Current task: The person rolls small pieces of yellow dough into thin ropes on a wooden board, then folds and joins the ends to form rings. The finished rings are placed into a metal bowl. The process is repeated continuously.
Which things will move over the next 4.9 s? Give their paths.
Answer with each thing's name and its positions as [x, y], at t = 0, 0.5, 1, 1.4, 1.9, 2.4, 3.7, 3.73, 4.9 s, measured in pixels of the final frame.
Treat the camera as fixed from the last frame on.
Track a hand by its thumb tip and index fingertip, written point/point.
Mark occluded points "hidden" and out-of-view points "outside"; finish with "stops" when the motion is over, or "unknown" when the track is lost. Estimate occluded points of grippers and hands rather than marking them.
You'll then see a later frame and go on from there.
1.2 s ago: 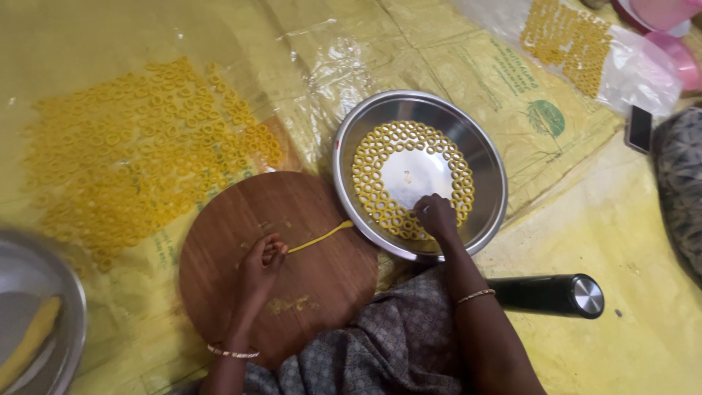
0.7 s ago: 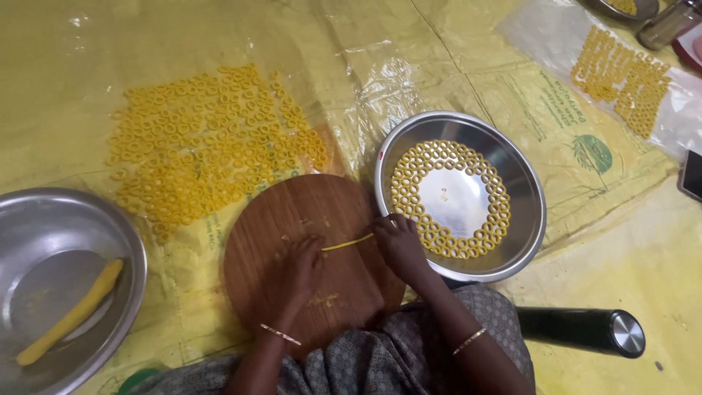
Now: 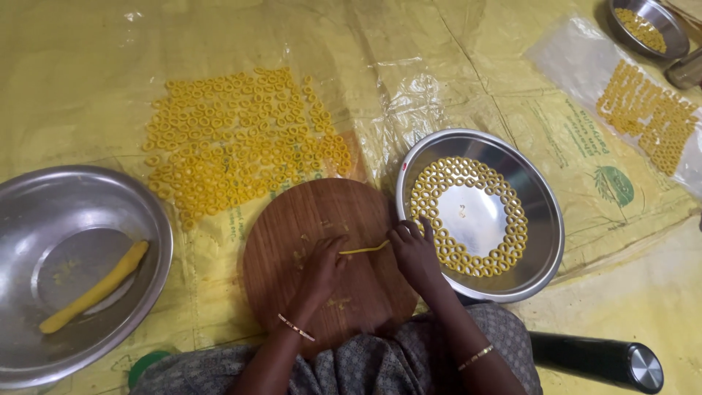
thin yellow dough rope: [364, 250] [358, 253] [341, 255] [341, 254] [343, 255] [341, 252] [342, 250] [342, 250] [338, 254]
left hand: [347, 256]/[346, 234] [360, 257]/[360, 250] [337, 246]/[339, 245] [336, 243]/[339, 243] [337, 246]/[340, 248] [336, 244]/[337, 246] [336, 257]/[336, 241] [336, 256]/[337, 240] [338, 246]/[336, 243]
right hand: [400, 243]/[390, 233] [377, 242]/[371, 232] [356, 269]/[353, 261] [354, 267]/[350, 259] [355, 258]/[353, 245] [352, 258]/[347, 249] [348, 262]/[342, 246] [349, 262]/[342, 248] [385, 233]/[384, 229]

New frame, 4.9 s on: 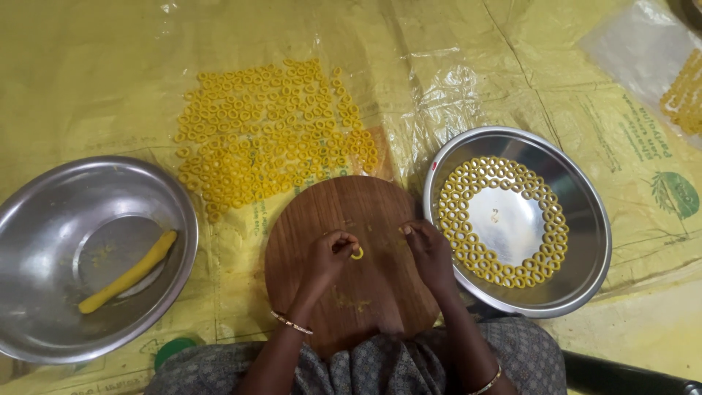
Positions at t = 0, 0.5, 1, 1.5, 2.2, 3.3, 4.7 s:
thin yellow dough rope: [358, 253] [362, 255] [368, 258] [368, 260] [372, 260] [372, 245] [374, 247]
small yellow dough scrap: [407, 230] [390, 232] stops
right hand: [407, 234]/[405, 230] [373, 253]/[370, 248] [377, 253]/[374, 249] [378, 253]/[374, 248] [381, 252]/[377, 247] [382, 247]/[378, 245] [387, 248]/[381, 247]

